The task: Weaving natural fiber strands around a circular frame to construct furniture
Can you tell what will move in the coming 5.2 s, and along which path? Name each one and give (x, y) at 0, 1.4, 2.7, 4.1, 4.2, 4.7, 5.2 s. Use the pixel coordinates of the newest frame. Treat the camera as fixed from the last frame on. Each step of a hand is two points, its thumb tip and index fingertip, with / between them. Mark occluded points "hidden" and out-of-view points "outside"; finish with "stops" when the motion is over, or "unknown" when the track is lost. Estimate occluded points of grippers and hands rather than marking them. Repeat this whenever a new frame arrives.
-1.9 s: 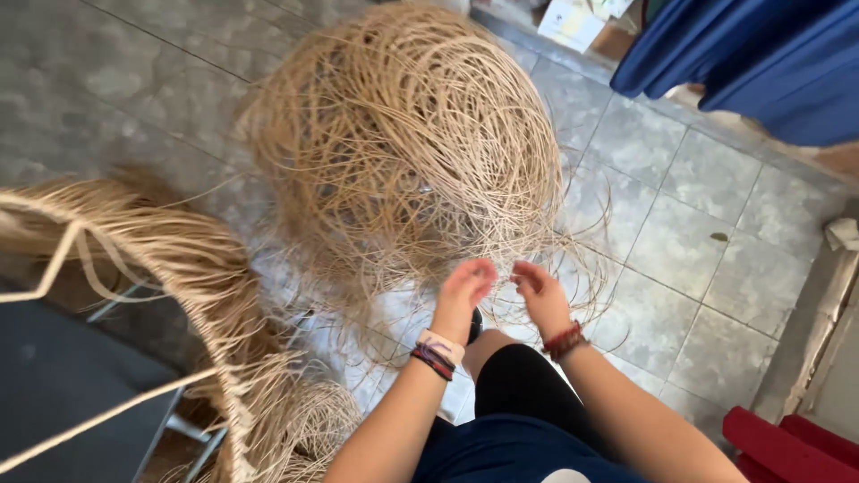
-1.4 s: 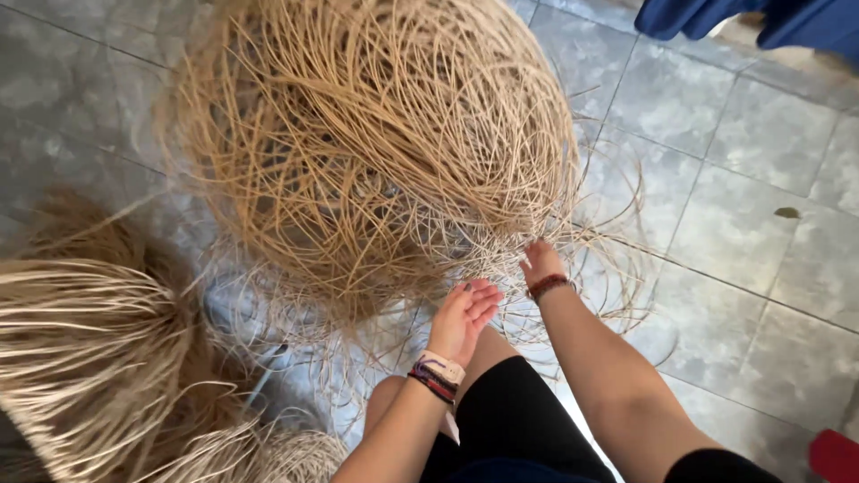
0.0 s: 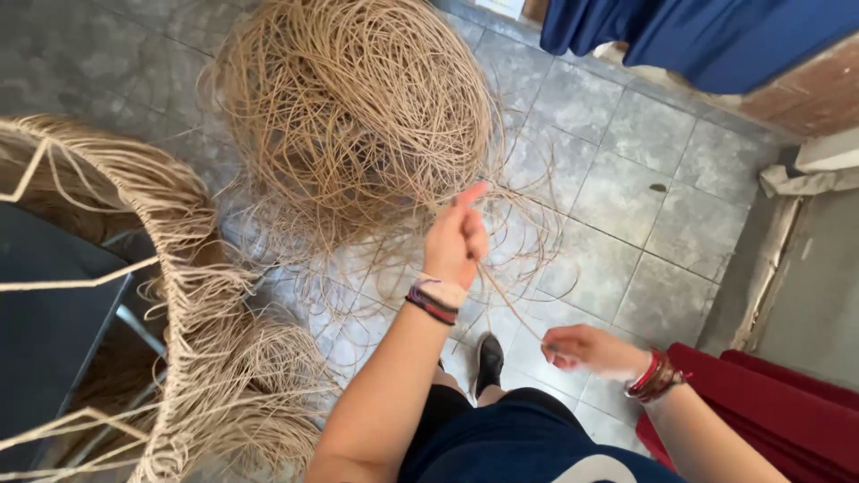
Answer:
tan fiber strand: (510, 306) (566, 327) (548, 304) (519, 237) (523, 264) (535, 285) (514, 320)
left hand: (464, 202)/(489, 193) (525, 362)/(540, 368) (523, 326)/(539, 329) (507, 232)/(530, 246) (510, 260)/(527, 282) (462, 259)/(490, 261) (508, 290)/(538, 310)
right hand: (550, 339)/(537, 343) (569, 293)/(532, 282) (567, 252)/(533, 248) (520, 340)/(505, 350) (534, 312)/(506, 308) (537, 295)/(526, 324) (529, 335)/(528, 361)

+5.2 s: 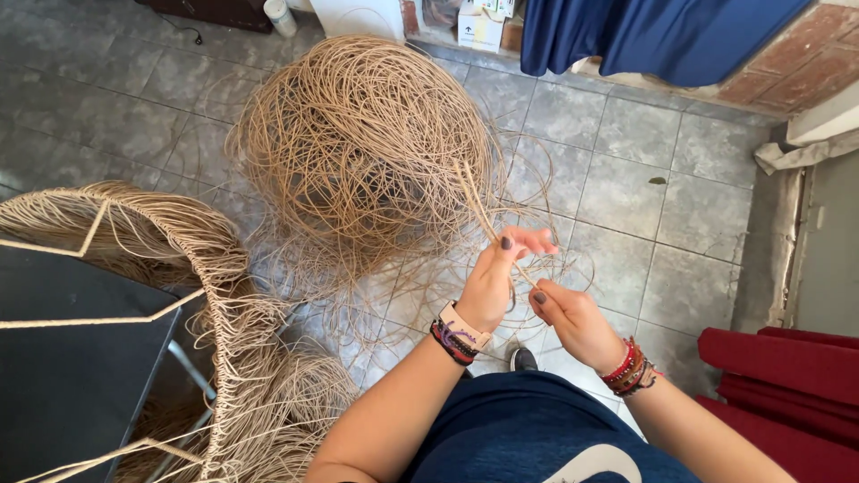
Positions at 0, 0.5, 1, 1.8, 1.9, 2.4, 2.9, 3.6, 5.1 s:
tan fiber strand: (521, 272) (521, 267) (548, 274) (537, 274) (522, 254) (439, 314) (280, 382) (135, 416) (68, 405)
left hand: (508, 235)/(538, 252) (502, 221)/(528, 247) (542, 291)/(549, 270) (508, 297)/(512, 279) (442, 299)/(452, 296) (389, 386)/(394, 378) (270, 482)/(266, 457) (159, 417)/(144, 415) outside
right hand: (538, 291)/(541, 316) (535, 283)/(525, 309) (550, 269)/(557, 285) (562, 277)/(559, 289) (600, 244)/(604, 260) (489, 277)/(504, 279) (318, 329)/(336, 322) (147, 408)/(156, 398) (45, 369)/(49, 384)

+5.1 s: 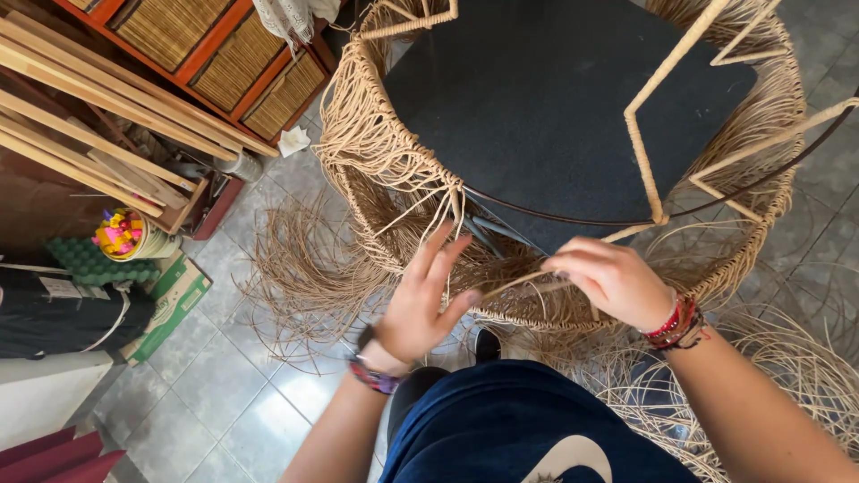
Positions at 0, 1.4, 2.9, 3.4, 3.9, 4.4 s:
tan fiber strand: (517, 282) (555, 235) (517, 263) stops
left hand: (470, 286)/(472, 245) (551, 223)/(545, 209) (526, 332)/(521, 349) (515, 314)/(508, 318) (518, 293)/(511, 300) (526, 338)/(512, 363)
right hand: (568, 271)/(549, 269) (565, 254)/(561, 246) (522, 250)/(518, 252) stops

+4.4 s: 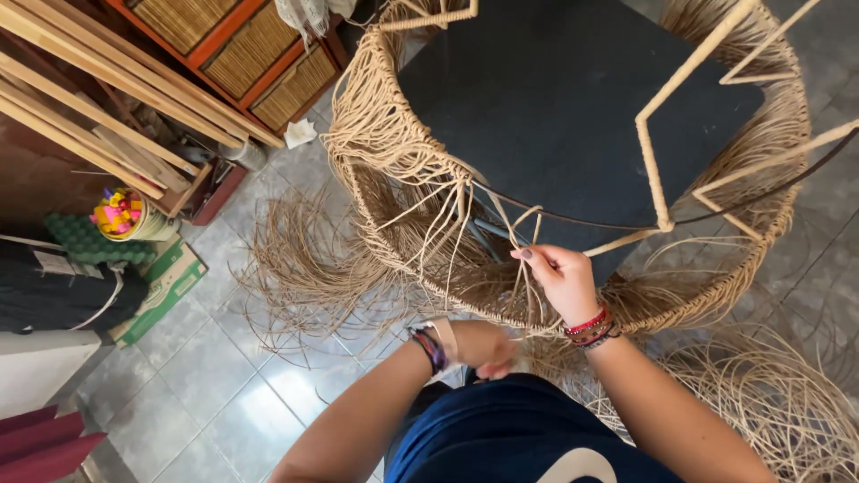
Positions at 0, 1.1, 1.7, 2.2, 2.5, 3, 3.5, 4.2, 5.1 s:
tan fiber strand: (521, 262) (522, 253) (530, 253) (533, 239) (539, 233) (536, 215) (533, 247) (523, 244) hidden
left hand: (523, 341)/(508, 364) (521, 310)/(517, 320) (525, 301)/(528, 277) (483, 216)/(499, 237) (504, 156)/(501, 186) (499, 117)/(496, 141) (479, 206)/(503, 244) (475, 250)/(483, 274) (376, 300)/(379, 300)
right hand: (525, 254)/(518, 254) (526, 258)/(518, 257) (533, 258)/(520, 261) (544, 254)/(536, 242) (549, 248)/(544, 240) (552, 278)/(545, 269) (531, 310)/(520, 306) (544, 220)/(537, 214) (522, 342)/(535, 308)

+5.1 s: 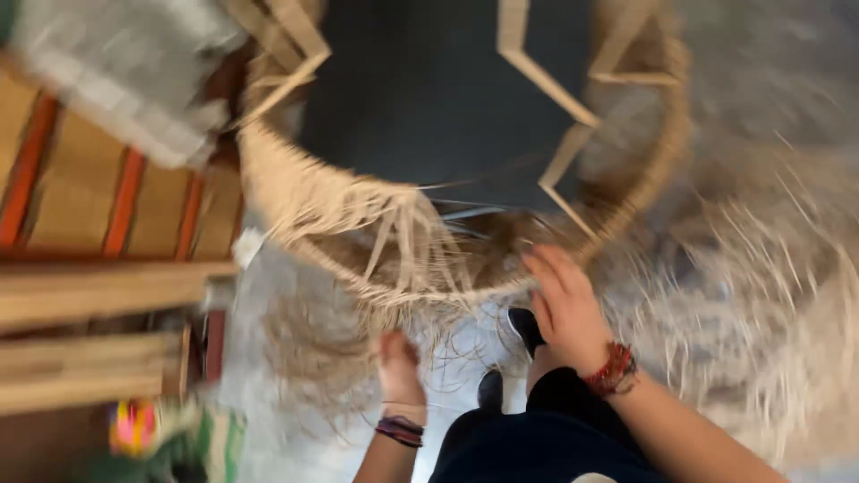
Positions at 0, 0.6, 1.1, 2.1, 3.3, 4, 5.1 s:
left hand: (399, 338)/(401, 338) (783, 466)/(776, 470) outside (728, 459)/outside (820, 462)/(835, 472) outside outside
right hand: (534, 287)/(524, 253) outside outside (743, 481)/(719, 481) outside outside outside

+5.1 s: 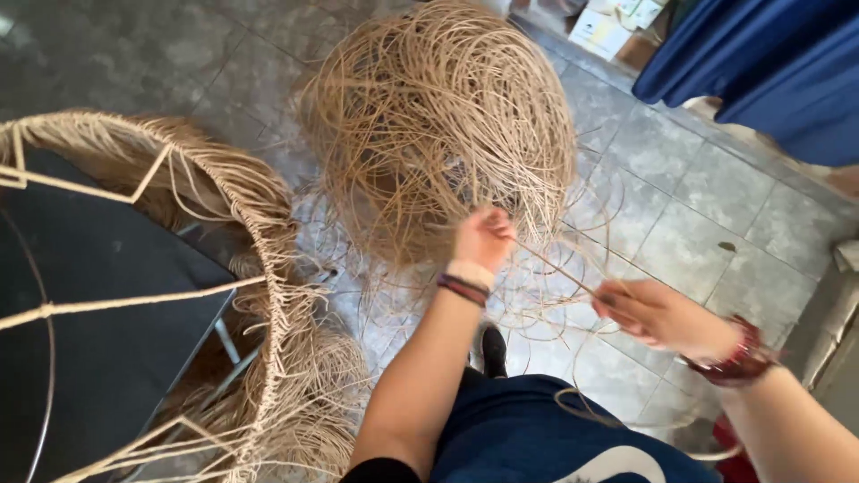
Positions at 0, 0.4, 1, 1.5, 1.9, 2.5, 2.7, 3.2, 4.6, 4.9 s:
tan fiber strand: (553, 266) (590, 277) (560, 306) (573, 250) (582, 303) (561, 287) (556, 242) (571, 225) (583, 260) (563, 252)
left hand: (491, 207)/(495, 210) (592, 292)/(599, 296) (524, 207)/(536, 206) (517, 215)/(529, 215) (584, 328)/(591, 337) (496, 198)/(509, 195) (552, 265)/(557, 286) (539, 233)/(553, 239) (500, 216)/(520, 188) (517, 248)/(521, 222)
right hand: (596, 291)/(590, 313) (573, 230)/(541, 243) (622, 293)/(597, 296) (594, 270)/(586, 290) (560, 229)/(524, 237) (629, 297)/(604, 315) (563, 233)/(536, 247) (566, 255)/(558, 244) (626, 284)/(611, 289) (605, 261)/(589, 269)

